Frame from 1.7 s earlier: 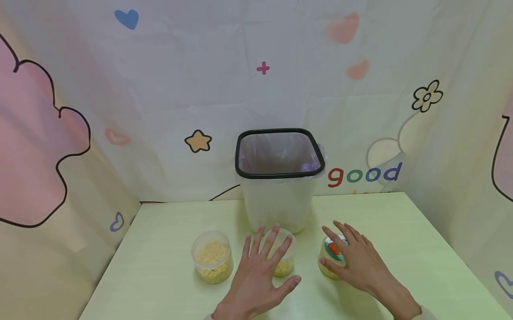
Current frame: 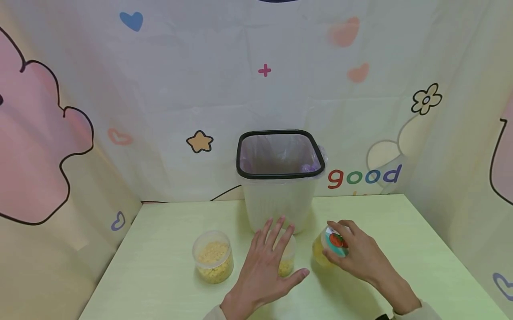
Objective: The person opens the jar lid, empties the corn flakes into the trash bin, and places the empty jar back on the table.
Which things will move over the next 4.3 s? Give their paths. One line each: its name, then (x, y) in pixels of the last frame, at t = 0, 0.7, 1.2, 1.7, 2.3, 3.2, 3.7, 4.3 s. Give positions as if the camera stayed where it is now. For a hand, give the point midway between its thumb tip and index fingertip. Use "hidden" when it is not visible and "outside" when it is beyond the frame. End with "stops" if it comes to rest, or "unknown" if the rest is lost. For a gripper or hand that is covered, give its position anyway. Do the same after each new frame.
small clear jar of corn flakes: (327, 249) (324, 240) (320, 232) (308, 228) (295, 235) (282, 239) (280, 241) (277, 239)
round jar lid with red and teal label: (338, 241) (338, 235) (336, 228) (326, 224) (312, 230) (297, 236) stops
left hand: (299, 242) (300, 239) (299, 237) (297, 236) (296, 233) (289, 229) (287, 231) (283, 231)
right hand: (323, 232) (322, 225) (320, 218) (310, 214) (295, 219) (282, 226) (280, 226) (281, 221)

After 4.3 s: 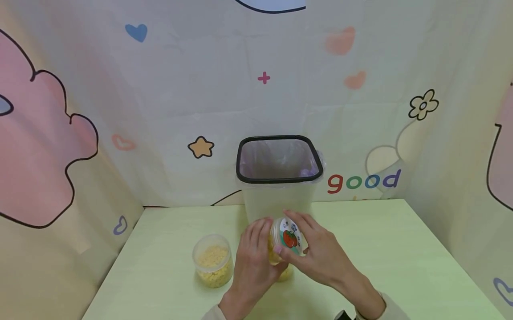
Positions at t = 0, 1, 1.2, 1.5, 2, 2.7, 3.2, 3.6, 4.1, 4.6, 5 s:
right hand: (279, 224) (279, 233) (280, 238) (280, 242) (281, 246) (282, 226) (279, 231) (280, 238) (282, 246) (281, 235) (282, 225)

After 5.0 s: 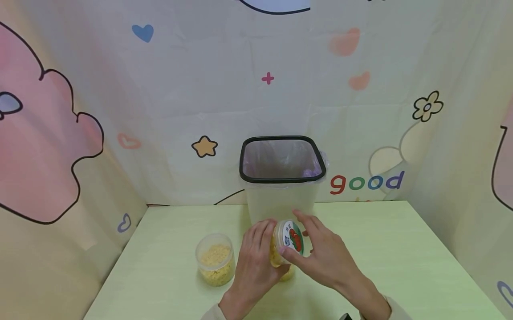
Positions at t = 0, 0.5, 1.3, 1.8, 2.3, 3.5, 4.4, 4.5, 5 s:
right hand: (285, 224) (282, 232) (288, 246) (286, 240) (285, 224) (282, 243) (278, 223) (278, 224) (278, 228)

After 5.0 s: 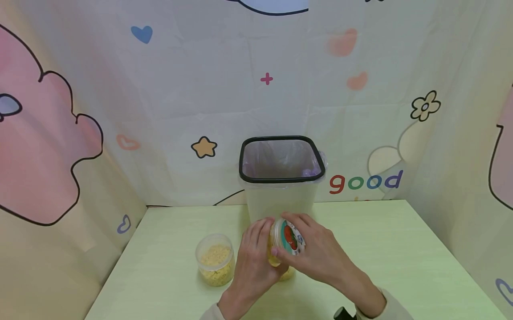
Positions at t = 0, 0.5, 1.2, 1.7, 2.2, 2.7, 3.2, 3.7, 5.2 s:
round jar lid with red and teal label: (291, 237) (291, 239) (308, 229) (330, 232) (336, 241) (337, 248) (340, 255) (342, 262) (347, 266)
left hand: (281, 234) (280, 234) (280, 232) (280, 232) (278, 232) (277, 232) (276, 233) (275, 233) (268, 231)
right hand: (278, 228) (276, 235) (293, 228) (313, 227) (319, 235) (323, 242) (325, 249) (328, 256) (314, 251)

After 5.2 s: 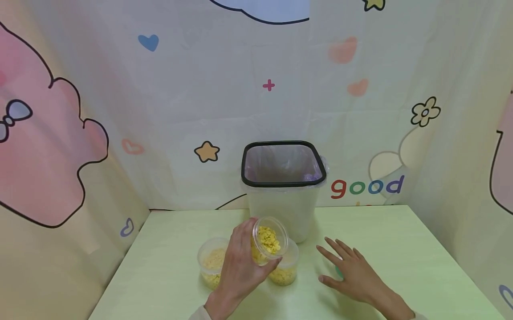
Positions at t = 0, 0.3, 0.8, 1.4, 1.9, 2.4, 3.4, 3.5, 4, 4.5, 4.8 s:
small clear jar of corn flakes: (266, 241) (265, 240) (264, 234) (257, 222) (255, 211) (255, 201) (251, 178) (250, 176) (247, 168) (244, 163) (243, 160)
left hand: (269, 234) (268, 233) (267, 228) (261, 216) (260, 207) (259, 196) (255, 175) (254, 173) (251, 165) (248, 160) (248, 158)
right hand: (315, 255) (312, 254) (308, 250) (310, 233) (310, 213) (313, 191) (310, 167) (309, 166) unknown

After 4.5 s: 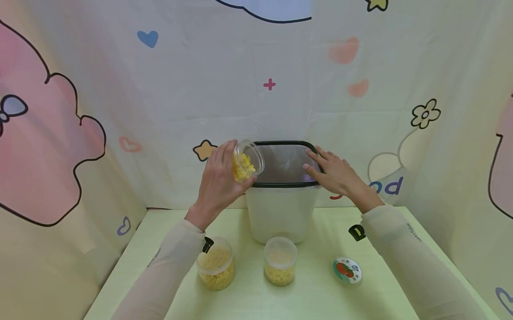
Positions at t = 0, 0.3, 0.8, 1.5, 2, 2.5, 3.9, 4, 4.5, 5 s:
small clear jar of corn flakes: (244, 163) (243, 159) (242, 158) (243, 154) (247, 149) (250, 147) (258, 147) stops
left hand: (249, 160) (248, 158) (246, 156) (247, 153) (251, 149) (256, 147) (264, 147) stops

